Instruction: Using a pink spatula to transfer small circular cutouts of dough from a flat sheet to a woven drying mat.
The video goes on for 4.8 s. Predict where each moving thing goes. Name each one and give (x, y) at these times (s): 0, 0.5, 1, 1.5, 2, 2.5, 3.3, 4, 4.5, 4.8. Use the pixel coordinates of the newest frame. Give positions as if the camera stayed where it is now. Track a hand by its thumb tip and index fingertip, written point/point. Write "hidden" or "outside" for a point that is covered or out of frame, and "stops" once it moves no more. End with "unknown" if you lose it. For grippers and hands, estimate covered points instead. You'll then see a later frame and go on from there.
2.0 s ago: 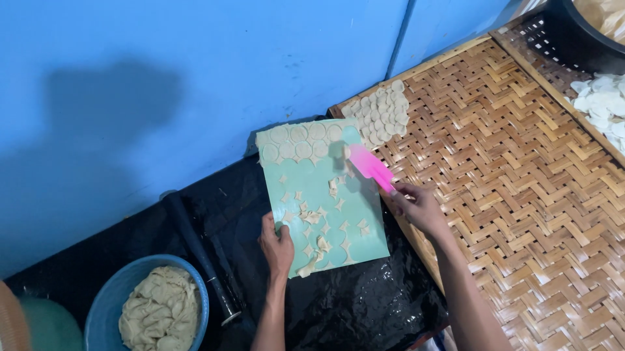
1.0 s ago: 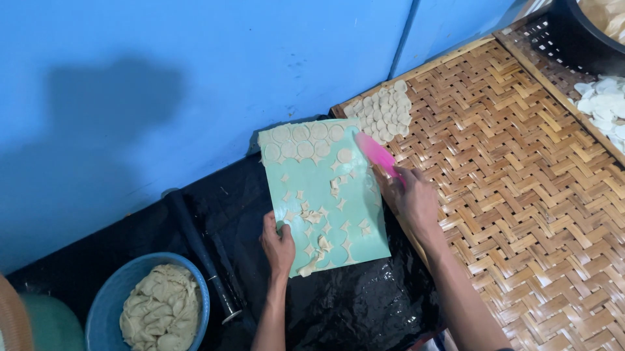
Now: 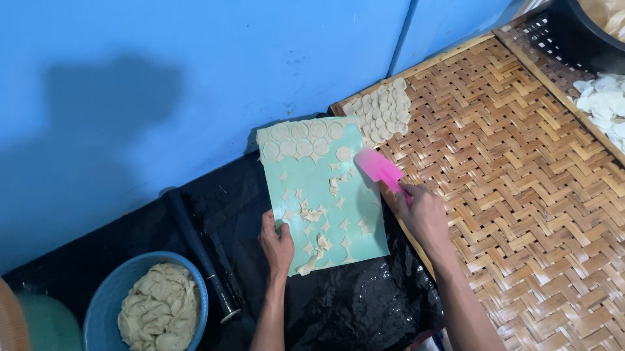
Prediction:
pink spatula: (381, 169) (367, 165) (429, 141) (438, 139) (389, 162) (373, 156) (366, 151) (394, 174) (429, 167) (442, 134)
green plastic sheet: (323, 196) (323, 196) (325, 190) (323, 194) (324, 196) (333, 205) (331, 203) (341, 236) (352, 241) (349, 237)
round dough cutout: (344, 153) (342, 151) (411, 122) (416, 128) stops
round dough cutout: (335, 131) (335, 131) (335, 131) (335, 131) (335, 131) (335, 131) (341, 138) (365, 160) (405, 153) (425, 119)
left hand: (282, 223)/(280, 213) (282, 223)/(280, 212) (283, 220)/(280, 208) (281, 217)/(277, 206) (282, 220)/(280, 209) (285, 221)/(289, 215) (282, 223)/(289, 217) (286, 252)/(294, 248) (294, 250)/(302, 238) (289, 223)/(300, 223)
right hand: (399, 194)/(402, 185) (385, 190)/(384, 187) (438, 166)/(440, 163) (448, 163)/(453, 156) (402, 190)/(406, 176) (385, 182)/(389, 172) (380, 178)/(378, 174) (421, 206)/(413, 203) (448, 202)/(443, 194) (454, 161)/(458, 157)

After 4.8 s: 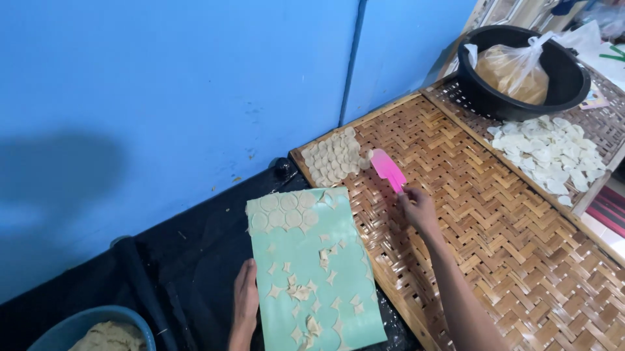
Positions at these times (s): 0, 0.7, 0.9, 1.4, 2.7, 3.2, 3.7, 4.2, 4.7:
pink spatula: (389, 170) (375, 139) (379, 140) (376, 158) (337, 221) (349, 217) (347, 225) (351, 225) (341, 225)
round dough cutout: (371, 155) (359, 126) stops
round dough cutout: (311, 217) (311, 217) (311, 217) (311, 217) (313, 207) (327, 200) (317, 214) (317, 214) (317, 209)
left hand: (250, 260)/(261, 260) (259, 247)/(266, 248) (259, 248)/(267, 248) (254, 242)/(260, 241) stops
right hand: (400, 192)/(404, 189) (384, 154)/(388, 152) (387, 156)/(392, 152) (387, 185)/(391, 174) (356, 247)/(354, 239) (372, 248)/(365, 241) (364, 250)/(365, 240) (369, 251)/(369, 239) (365, 253)/(358, 245)

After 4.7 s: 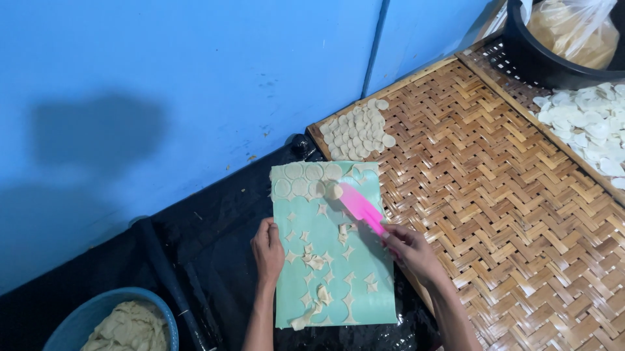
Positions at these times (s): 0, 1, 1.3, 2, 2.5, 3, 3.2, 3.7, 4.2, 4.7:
pink spatula: (360, 208) (406, 126) (414, 125) (350, 202) (341, 202) (362, 189) (401, 154) (407, 134) (408, 141) (380, 192)
round dough cutout: (335, 191) (387, 113) stops
round dough cutout: (315, 188) (315, 188) (315, 188) (315, 188) (315, 189) (337, 172) (382, 137) (388, 120) stops
right hand: (386, 237)/(379, 228) (413, 144)/(417, 138) (420, 150)/(426, 134) (371, 230)/(372, 216) (359, 230)/(360, 218) (381, 222)/(378, 212) (413, 184)/(414, 176) (414, 152)/(420, 147) (419, 174)/(423, 159) (395, 228)/(398, 214)

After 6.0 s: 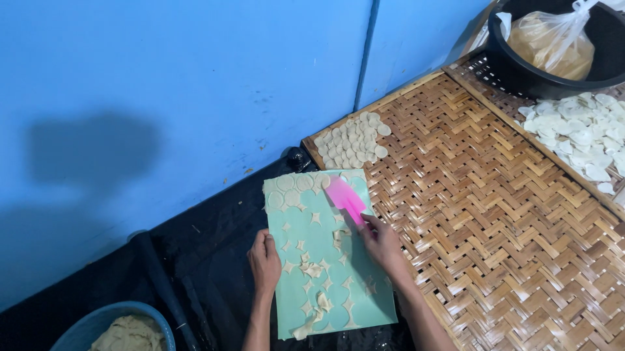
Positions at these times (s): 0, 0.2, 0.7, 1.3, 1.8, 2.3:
pink spatula: (347, 200) (343, 196) (344, 197) (365, 208) (346, 218) (370, 216)
round dough cutout: (323, 181) (325, 177) (323, 174) (332, 201) (329, 202) (333, 200)
right hand: (362, 226)/(364, 216) (361, 226)/(356, 219) (364, 230)/(357, 221) (384, 239)/(384, 223) (368, 251)/(365, 232) (390, 249)/(388, 234)

